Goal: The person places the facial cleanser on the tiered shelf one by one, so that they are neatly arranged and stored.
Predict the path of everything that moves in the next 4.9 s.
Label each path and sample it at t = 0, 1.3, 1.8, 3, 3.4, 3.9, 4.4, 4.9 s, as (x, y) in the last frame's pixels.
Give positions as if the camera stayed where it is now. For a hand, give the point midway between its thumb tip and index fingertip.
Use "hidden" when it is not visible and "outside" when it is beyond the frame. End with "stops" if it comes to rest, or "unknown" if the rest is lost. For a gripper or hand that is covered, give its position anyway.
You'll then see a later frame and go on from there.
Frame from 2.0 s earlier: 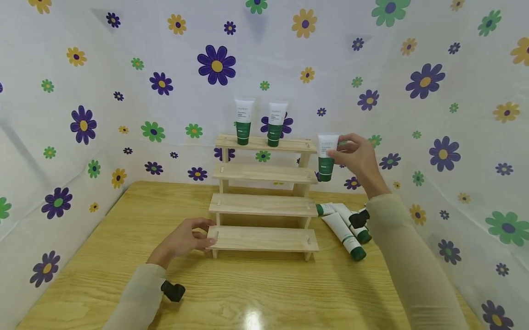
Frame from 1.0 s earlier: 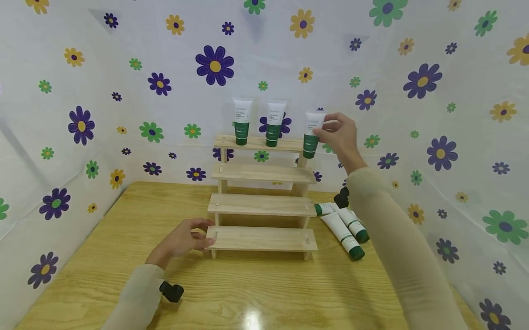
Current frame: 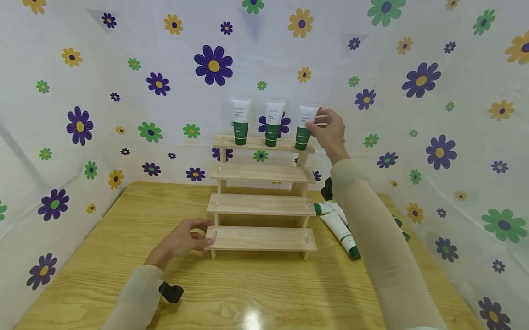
right hand: (311, 120) (310, 118) (322, 122) (338, 211) (340, 227) (340, 230) (339, 237) (336, 231)

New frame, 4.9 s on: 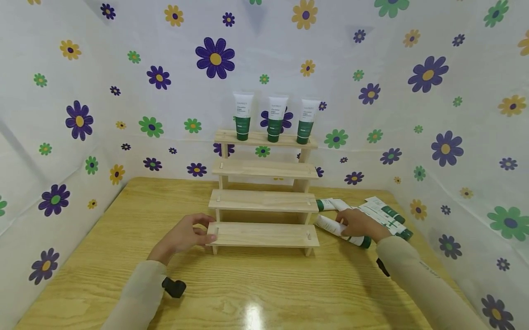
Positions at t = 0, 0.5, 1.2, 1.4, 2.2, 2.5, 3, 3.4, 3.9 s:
white tube with green cap: (343, 231) (343, 229) (348, 208) (346, 199) (332, 179) (326, 178) (323, 170) (319, 164) (312, 159)
right hand: (339, 228) (339, 226) (342, 201) (342, 194) (332, 175) (326, 173) (323, 167) (319, 160) (313, 157)

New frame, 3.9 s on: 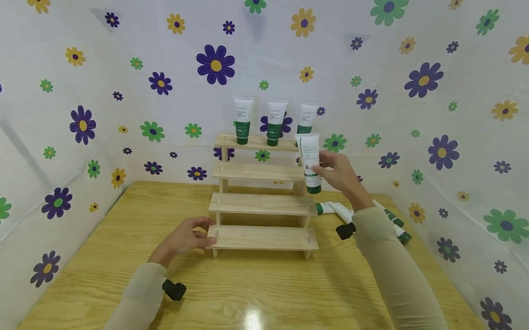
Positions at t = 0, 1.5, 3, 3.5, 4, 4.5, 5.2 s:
white tube with green cap: (311, 162) (296, 155) (263, 148) (257, 148) (252, 147) (248, 147) (244, 145)
right hand: (312, 160) (298, 152) (266, 146) (260, 146) (256, 146) (252, 145) (249, 145)

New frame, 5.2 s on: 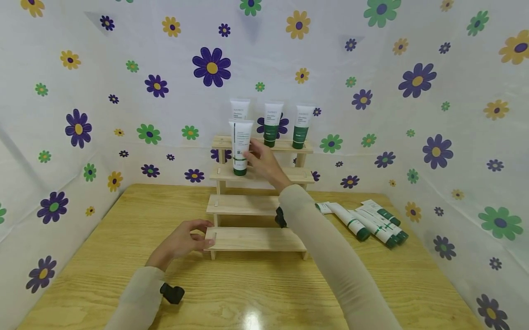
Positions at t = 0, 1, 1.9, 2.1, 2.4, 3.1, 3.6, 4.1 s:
right hand: (245, 146) (245, 146) (246, 150) (249, 152) (260, 156) (303, 161) (319, 173) (329, 190)

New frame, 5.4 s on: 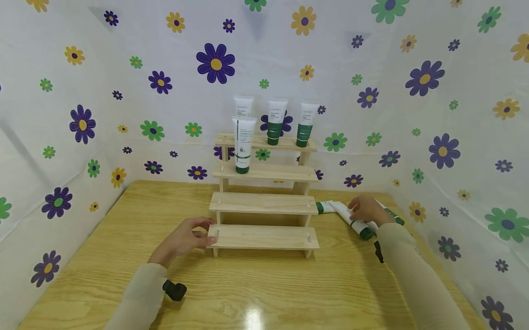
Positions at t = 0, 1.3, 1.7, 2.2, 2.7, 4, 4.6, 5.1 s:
white tube with green cap: (353, 220) (350, 221) (349, 220) (350, 221) (350, 222) (353, 219) (348, 206) (344, 196)
right hand: (349, 213) (349, 217) (347, 217) (347, 217) (346, 217) (348, 213) (345, 200) (341, 191)

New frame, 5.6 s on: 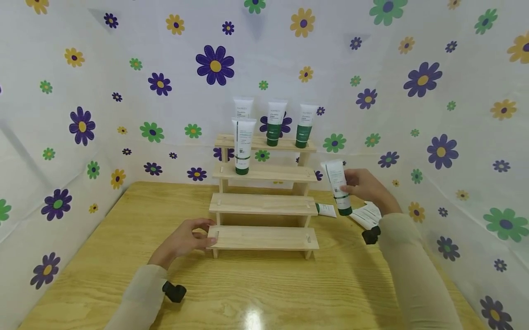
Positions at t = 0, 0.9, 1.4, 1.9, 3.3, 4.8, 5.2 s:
white tube with green cap: (339, 187) (324, 168) (314, 161) (306, 157) (286, 150) (277, 148) hidden
right hand: (337, 181) (325, 163) (316, 156) (308, 152) (289, 145) (280, 143) unknown

